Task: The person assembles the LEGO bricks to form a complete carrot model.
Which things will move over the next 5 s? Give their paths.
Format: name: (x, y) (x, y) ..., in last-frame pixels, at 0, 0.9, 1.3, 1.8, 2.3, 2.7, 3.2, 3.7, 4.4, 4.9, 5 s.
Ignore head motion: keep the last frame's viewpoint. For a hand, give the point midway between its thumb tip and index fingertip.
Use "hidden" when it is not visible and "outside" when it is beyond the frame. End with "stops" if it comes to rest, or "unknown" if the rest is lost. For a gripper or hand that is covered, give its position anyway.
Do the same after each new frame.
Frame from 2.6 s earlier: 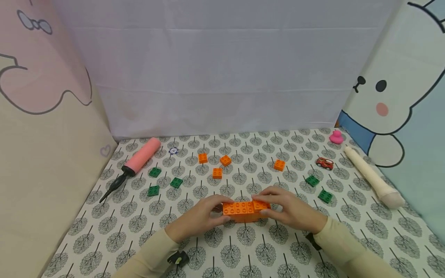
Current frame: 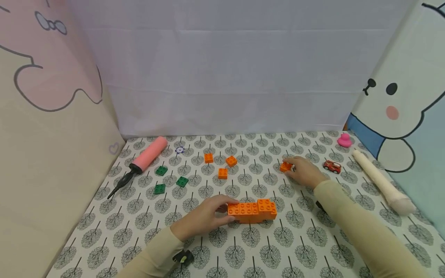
small orange LEGO brick: (286, 167) (258, 192) (253, 201) (252, 207) stops
left hand: (236, 211) (237, 211) (237, 211) (236, 212) (236, 212) (236, 212) (236, 212) (236, 211) (233, 197) (226, 173) (226, 173)
right hand: (283, 166) (256, 192) (250, 203) (250, 207) (250, 208) (250, 208) (250, 208) (258, 207) (263, 207) stops

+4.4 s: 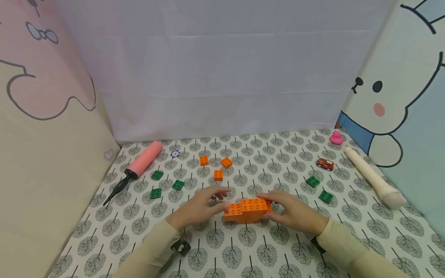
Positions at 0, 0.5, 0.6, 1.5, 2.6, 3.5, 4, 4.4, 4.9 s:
small orange LEGO brick: (218, 175) (218, 175) (218, 175) (219, 180) (236, 205) stops
left hand: (228, 198) (222, 174) (221, 174) (219, 180) (236, 206) (236, 208) (237, 209) (237, 208) (232, 172)

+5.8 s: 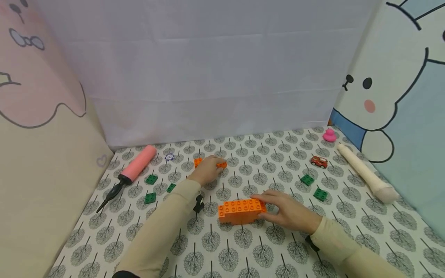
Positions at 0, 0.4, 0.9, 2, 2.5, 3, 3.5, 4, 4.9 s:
small orange LEGO brick: (221, 164) (221, 165) (219, 169) (247, 199) stops
left hand: (224, 165) (222, 166) (221, 170) (249, 205) (249, 206) (249, 207) (249, 207) (249, 207) (219, 168)

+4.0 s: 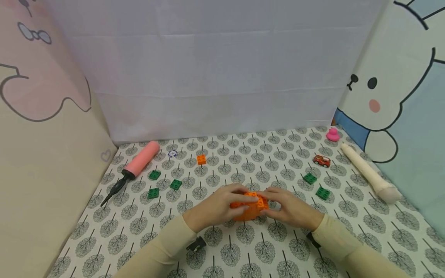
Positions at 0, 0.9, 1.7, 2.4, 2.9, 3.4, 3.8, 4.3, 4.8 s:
small orange LEGO brick: (201, 160) hidden (202, 161) (206, 167) (229, 190) (238, 199) stops
left hand: (251, 204) (222, 165) (203, 161) (206, 167) (228, 190) (237, 202) stops

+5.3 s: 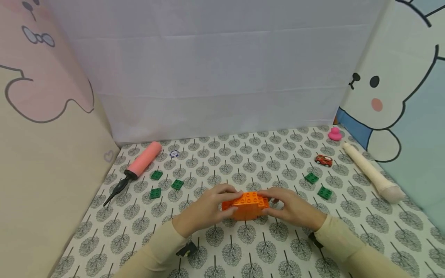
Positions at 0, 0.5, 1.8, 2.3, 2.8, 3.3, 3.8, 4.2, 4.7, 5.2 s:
small green LEGO brick: (155, 193) (155, 193) (168, 186) (209, 189) (231, 198) stops
left hand: (239, 202) (200, 190) (169, 186) (211, 190) (232, 199) (233, 200) (226, 198) (184, 185) (178, 184) (187, 181)

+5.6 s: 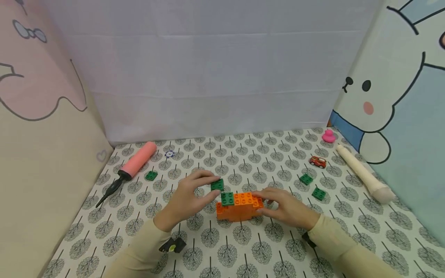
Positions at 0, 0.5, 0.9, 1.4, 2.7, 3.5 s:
small green LEGO brick: (217, 185) (239, 197) stops
left hand: (218, 186) (241, 197) (244, 198) (243, 198) (238, 199) (232, 200)
right hand: (252, 202) (253, 202) (253, 202) (253, 202) (253, 203) (298, 186)

